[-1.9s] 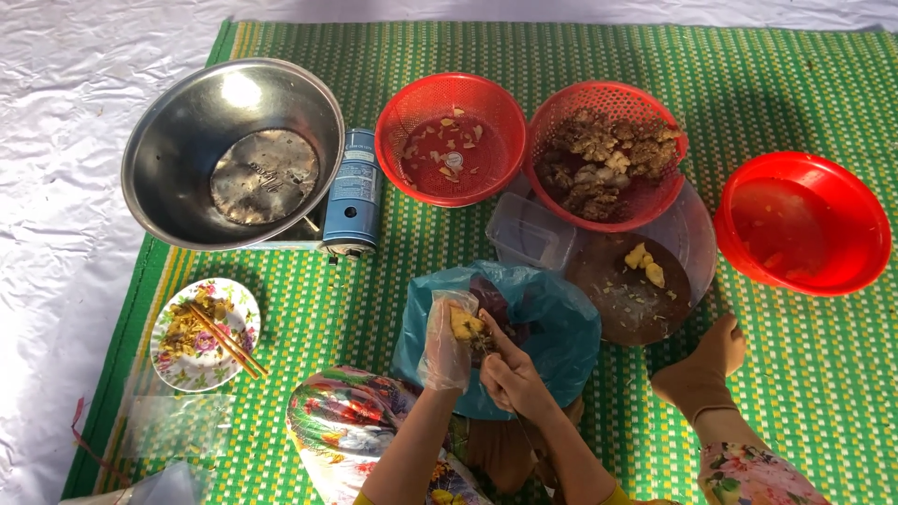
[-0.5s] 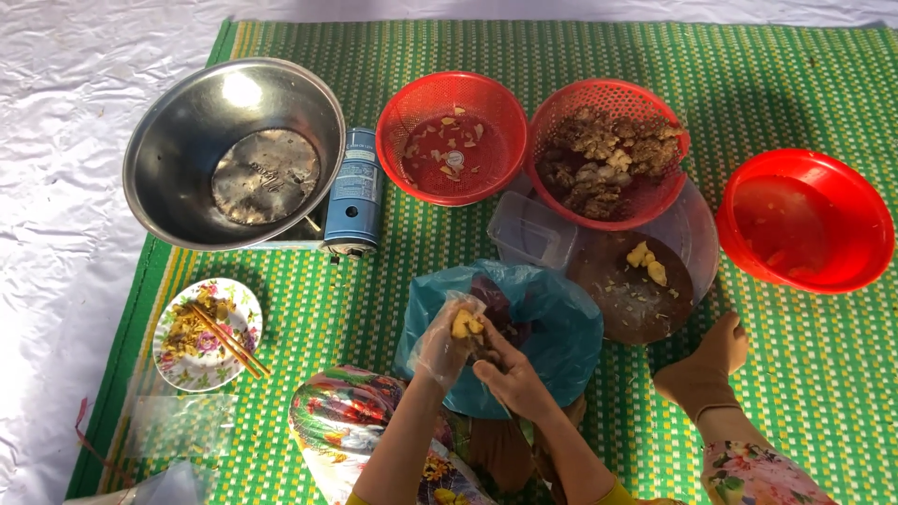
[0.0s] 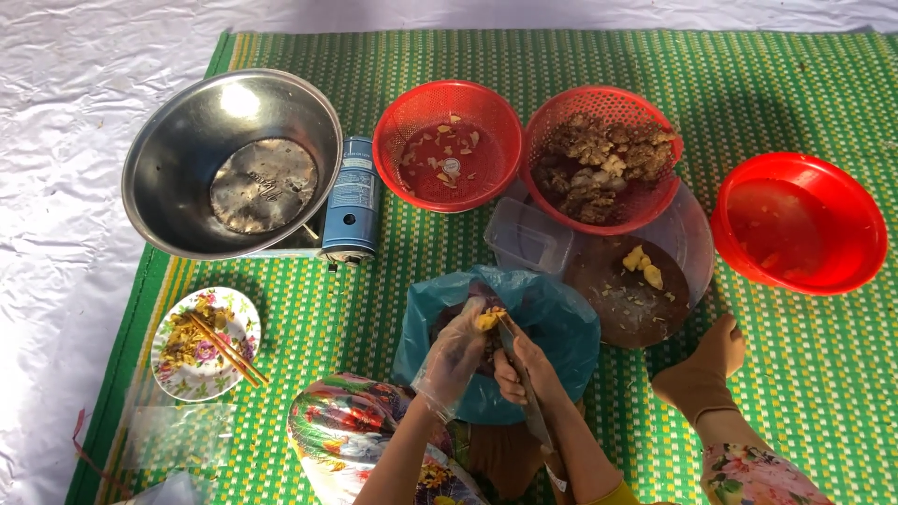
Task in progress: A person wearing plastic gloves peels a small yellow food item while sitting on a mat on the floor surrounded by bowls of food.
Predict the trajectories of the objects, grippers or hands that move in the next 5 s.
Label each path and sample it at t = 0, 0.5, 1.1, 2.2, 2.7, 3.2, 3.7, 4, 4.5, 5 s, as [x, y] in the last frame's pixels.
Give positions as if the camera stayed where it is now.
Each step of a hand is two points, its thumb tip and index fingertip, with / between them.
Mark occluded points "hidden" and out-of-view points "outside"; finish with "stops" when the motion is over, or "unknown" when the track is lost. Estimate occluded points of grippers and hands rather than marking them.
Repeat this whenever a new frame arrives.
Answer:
yellow ginger piece: [485, 321] [478, 322] [479, 318] [474, 313] [479, 308] [481, 306] [481, 309] [481, 308] [436, 323] [375, 341]
long kitchen knife: [533, 408] [522, 418] [521, 419] [520, 414] [520, 412] [518, 412] [518, 416] [516, 414] [486, 423] [439, 443]
left hand: [481, 342]/[486, 310] [471, 336]/[476, 319] [474, 334]/[482, 320] [462, 320]/[471, 322] [457, 315]/[468, 308] [464, 305]/[471, 298] [465, 305]/[470, 303] [465, 301]/[473, 300] [421, 316]/[427, 313] [360, 344]/[362, 335]
right hand: [521, 337]/[495, 313] [487, 355]/[491, 310] [478, 360]/[502, 308] [477, 359]/[492, 311] [481, 359]/[496, 315] [480, 359]/[494, 318] [479, 359]/[492, 326] [481, 363]/[485, 324] [446, 368]/[452, 335] [391, 380]/[385, 354]

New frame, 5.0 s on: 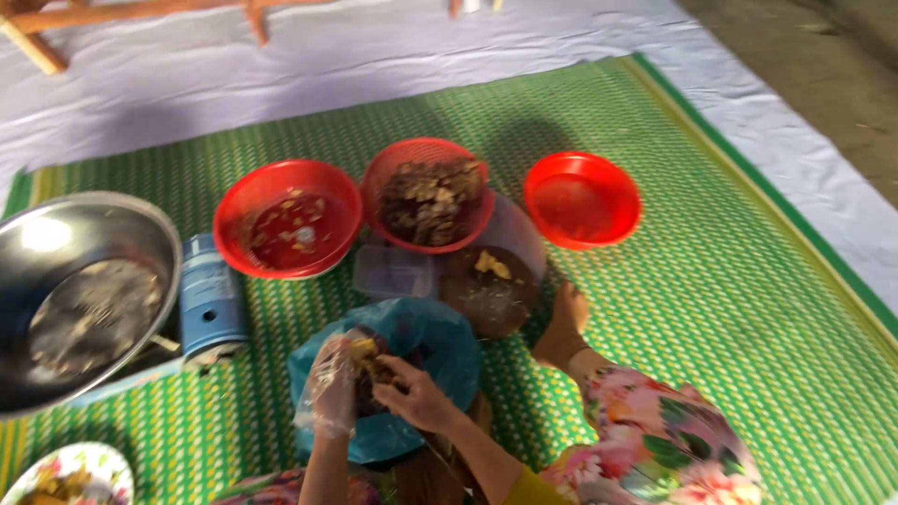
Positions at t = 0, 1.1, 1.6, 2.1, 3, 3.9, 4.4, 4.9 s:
yellow ginger piece: [363, 349] [337, 402] hidden hidden [470, 305] [483, 302] stops
long kitchen knife: [432, 449] [387, 473] hidden hidden [516, 400] stops
left hand: [347, 354]/[350, 344] [315, 394]/[329, 394] unknown
right hand: [378, 390]/[373, 362] [349, 431]/[341, 411] [348, 447]/[341, 427] [367, 441]/[360, 424] [470, 340]/[481, 301] [484, 346]/[487, 306] [484, 347]/[479, 315] [484, 345]/[488, 319]

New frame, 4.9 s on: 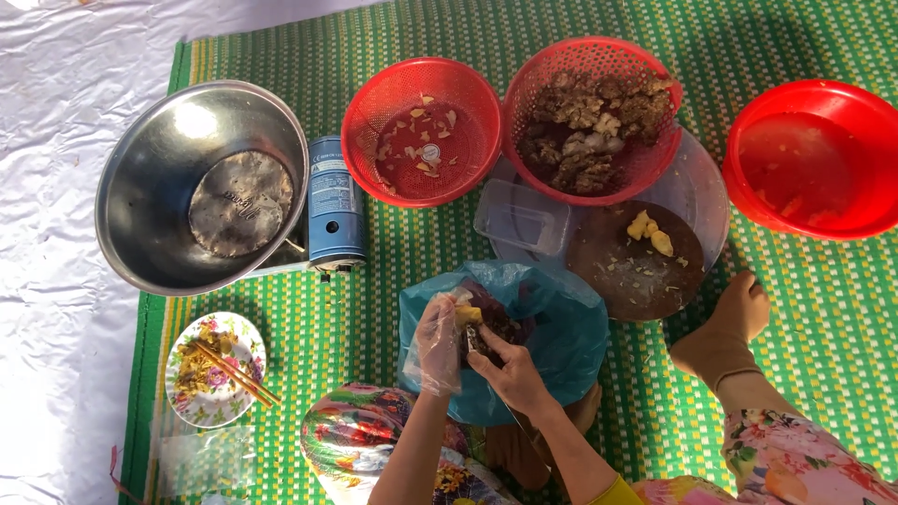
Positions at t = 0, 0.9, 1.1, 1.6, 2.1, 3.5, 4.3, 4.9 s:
left hand: [447, 305]/[458, 304] [448, 307]/[459, 302] [453, 316]/[461, 314] [456, 323]/[461, 323] [456, 324]/[454, 320] [465, 337]/[468, 320] [462, 339]/[468, 331] [471, 341]/[472, 320]
right hand: [471, 359]/[477, 327] [477, 350]/[482, 309] [477, 349]/[482, 308] [469, 353]/[476, 306] [469, 352]/[474, 308] [486, 347]/[478, 315] [470, 360]/[475, 312] [471, 359]/[476, 314]

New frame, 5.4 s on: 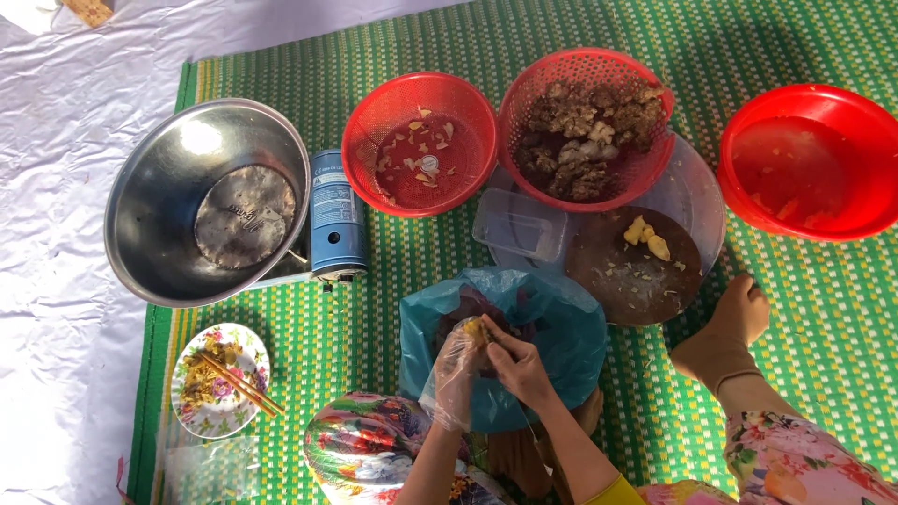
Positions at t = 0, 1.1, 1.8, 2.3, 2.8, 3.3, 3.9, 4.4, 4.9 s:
left hand: [474, 348]/[475, 329] [475, 348]/[472, 326] [472, 348]/[471, 329] [473, 357]/[466, 331] [467, 342]/[469, 329] [464, 346]/[467, 328] [460, 345]/[467, 324] [457, 346]/[474, 341] [452, 335]/[460, 323]
right hand: [491, 349]/[483, 320] [473, 362]/[477, 317] [474, 366]/[475, 319] [471, 365]/[473, 323] [489, 353]/[483, 318] [487, 353]/[480, 315] [501, 341]/[480, 317] [484, 363]/[471, 325] [484, 361]/[471, 322]

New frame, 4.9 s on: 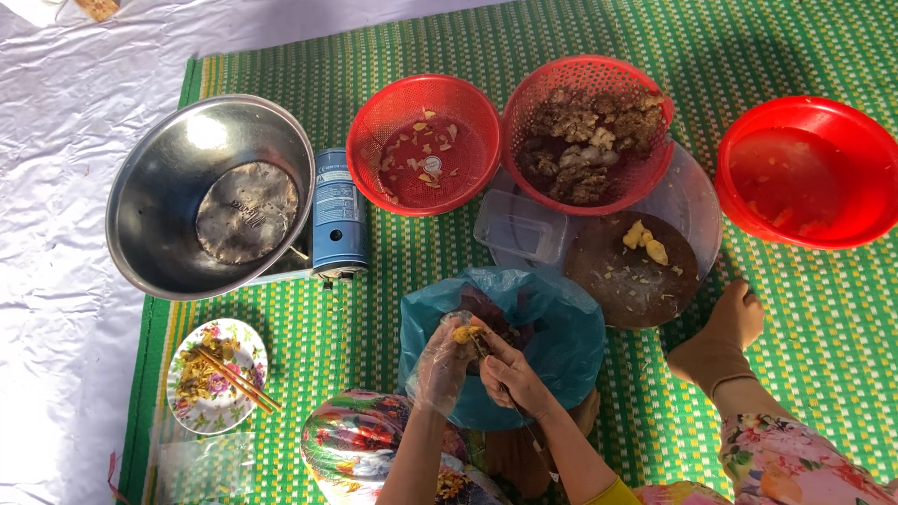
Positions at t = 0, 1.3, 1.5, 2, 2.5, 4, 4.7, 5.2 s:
left hand: [455, 333]/[463, 322] [460, 317]/[470, 305] [457, 314]/[468, 309] [448, 315]/[459, 307] [442, 316]/[455, 318] [450, 317]/[441, 313] [442, 311]/[446, 305] [444, 316]/[461, 315]
right hand: [487, 359]/[474, 320] [477, 374]/[474, 321] [475, 375]/[471, 325] [468, 370]/[477, 317] [478, 361]/[477, 326] [491, 341]/[487, 311] [477, 359]/[474, 317] [471, 366]/[471, 321]

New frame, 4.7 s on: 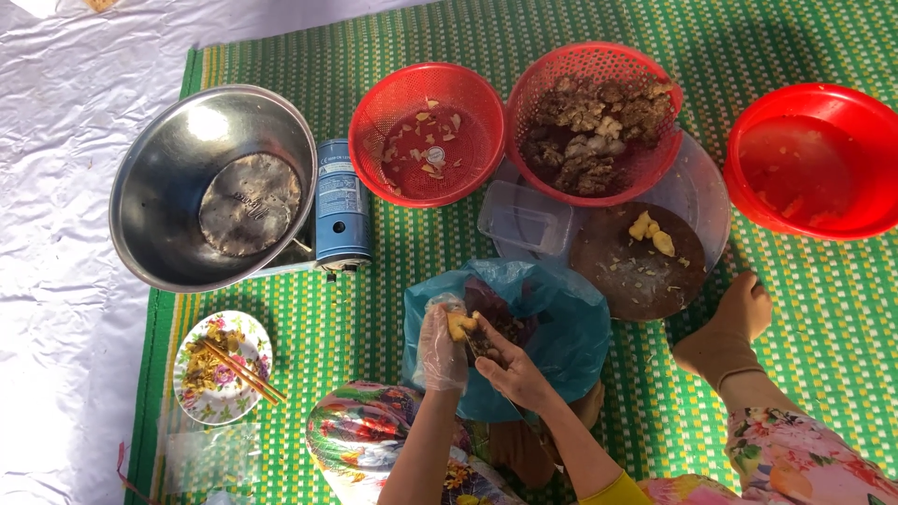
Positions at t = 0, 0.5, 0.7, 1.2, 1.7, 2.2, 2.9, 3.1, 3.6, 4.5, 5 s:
yellow ginger piece: [460, 325] [463, 331] [466, 332] [481, 321] [471, 321] [472, 321] [470, 322] stops
left hand: [443, 307]/[447, 301] [444, 313]/[462, 312] [451, 317]/[469, 314] [481, 333]/[482, 329] [484, 336]/[483, 317] [481, 332]/[477, 303] [479, 325]/[476, 300] [470, 328]/[470, 301] [469, 331]/[479, 310] stops
right hand: [478, 356]/[475, 314] [472, 363]/[472, 318] [479, 359]/[477, 316] [506, 334]/[490, 308] [503, 334]/[484, 308] [500, 339]/[484, 309] [501, 337]/[481, 310] [487, 344]/[480, 310] [495, 340]/[474, 314] [490, 340]/[476, 310] [484, 350]/[478, 309]

